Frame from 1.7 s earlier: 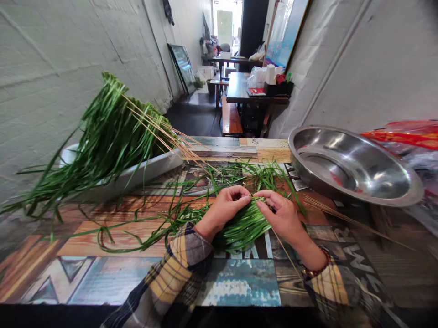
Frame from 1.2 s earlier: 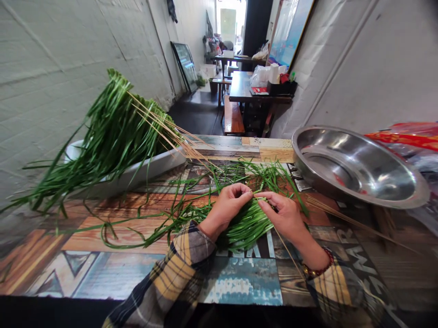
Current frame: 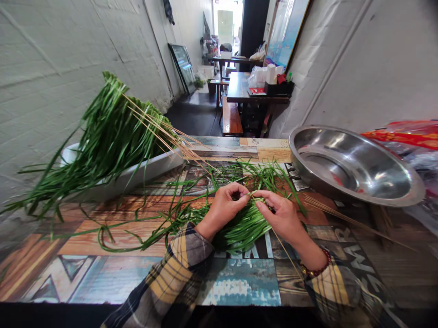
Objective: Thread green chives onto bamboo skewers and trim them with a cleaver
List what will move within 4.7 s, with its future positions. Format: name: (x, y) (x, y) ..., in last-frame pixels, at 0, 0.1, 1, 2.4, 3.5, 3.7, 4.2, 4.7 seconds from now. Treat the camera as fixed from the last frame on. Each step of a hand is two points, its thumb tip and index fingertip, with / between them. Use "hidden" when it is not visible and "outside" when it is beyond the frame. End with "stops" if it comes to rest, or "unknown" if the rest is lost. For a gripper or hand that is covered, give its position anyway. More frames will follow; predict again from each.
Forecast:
bamboo skewer threaded with chives: (248, 221) (248, 221) (248, 222) (248, 222) (239, 227) (233, 226) (229, 222) (240, 233)
left hand: (249, 196)/(248, 200) (250, 197)/(248, 200) (251, 195)/(252, 196) (251, 196)/(250, 198) (206, 174)/(209, 174) (205, 176)/(205, 175) (253, 164)/(250, 164) (289, 189)/(292, 194)
right hand: (258, 203)/(252, 196) (258, 203)/(254, 190) (258, 203)/(252, 199) (257, 203)/(252, 198) (258, 206)/(253, 200) (256, 203)/(251, 199) (249, 200)/(245, 198) (244, 208)/(239, 207)

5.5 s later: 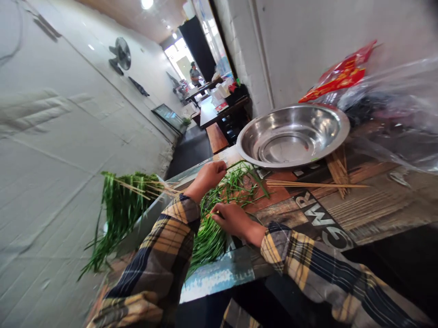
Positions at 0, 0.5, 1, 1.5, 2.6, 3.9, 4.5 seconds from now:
bamboo skewer threaded with chives: (209, 237) (215, 223) (232, 179) (231, 186) (217, 252) (214, 250) (221, 231)
left hand: (226, 173)/(227, 174) (178, 215)/(180, 209) (191, 262)/(196, 254) (209, 223)/(211, 217) (220, 210)/(223, 210) (209, 201)/(210, 201) (217, 208)/(219, 207)
right hand: (215, 216)/(213, 214) (222, 199)/(221, 197) (252, 165)/(253, 164) (248, 168)/(248, 167) (218, 228)/(216, 229) (216, 225)/(213, 226) (220, 209)/(219, 209)

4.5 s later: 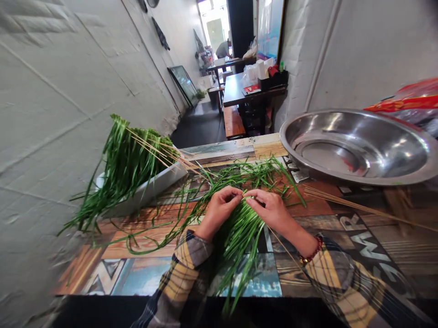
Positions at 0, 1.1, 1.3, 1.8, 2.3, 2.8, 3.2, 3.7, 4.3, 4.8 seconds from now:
bamboo skewer threaded with chives: (244, 226) (245, 228) (244, 229) (244, 228) (244, 228) (245, 229) (245, 229) (244, 229) (238, 220) (213, 237)
left hand: (244, 197)/(245, 198) (240, 198)/(242, 201) (240, 198)/(242, 202) (240, 198)/(242, 201) (240, 199)/(244, 202) (240, 199)/(244, 201) (240, 199)/(242, 203) (242, 201)/(247, 206) (237, 198)/(236, 207) (195, 209)/(205, 207)
right hand: (248, 200)/(244, 199) (249, 202)/(245, 200) (249, 202)/(245, 200) (249, 203)/(245, 201) (249, 203)/(244, 201) (250, 203)/(246, 192) (250, 203)/(246, 196) (250, 202)/(249, 199) (262, 186)/(251, 189) (240, 208)/(235, 209)

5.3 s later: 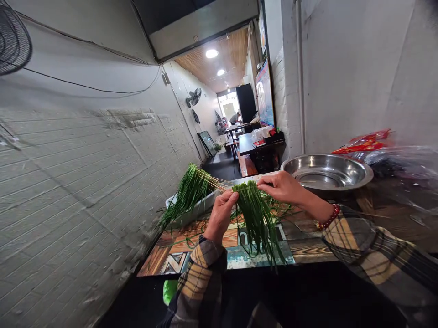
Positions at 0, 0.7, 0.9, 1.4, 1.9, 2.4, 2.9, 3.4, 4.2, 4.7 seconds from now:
bamboo skewer threaded with chives: (253, 208) (251, 206) (253, 209) (248, 203) (246, 215) (255, 206) (270, 188) (234, 238) (227, 211) (261, 199)
left hand: (240, 194)/(247, 192) (245, 190)/(247, 187) (249, 189)/(250, 193) (237, 195)/(240, 184) (256, 209)/(257, 206) (255, 234)/(254, 230) (212, 228)/(211, 225) (235, 238)/(236, 224) (231, 218)/(229, 219) (264, 204)/(261, 206)
right hand: (259, 187)/(259, 192) (254, 186)/(254, 190) (254, 186)/(254, 191) (261, 183)/(260, 189) (253, 199)/(248, 190) (254, 186)/(254, 187) (273, 169)/(274, 167) (226, 222)/(223, 213) (319, 217)/(312, 215) (287, 219)/(281, 211)

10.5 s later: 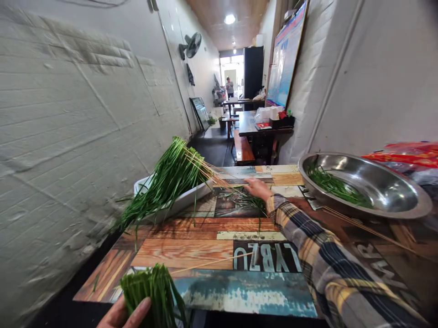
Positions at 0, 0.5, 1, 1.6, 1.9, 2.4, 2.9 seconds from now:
bamboo skewer threaded with chives: hidden hidden (167, 319) outside outside outside outside
small handful of chive scraps: (250, 200) (279, 206) (268, 211) (332, 161) (319, 175) hidden hidden
right hand: (245, 185)/(243, 181) (265, 213)/(262, 212) (261, 206)/(270, 198) (333, 173)/(333, 162) (316, 180)/(314, 171) (200, 229)/(202, 218) (250, 243)/(244, 228)

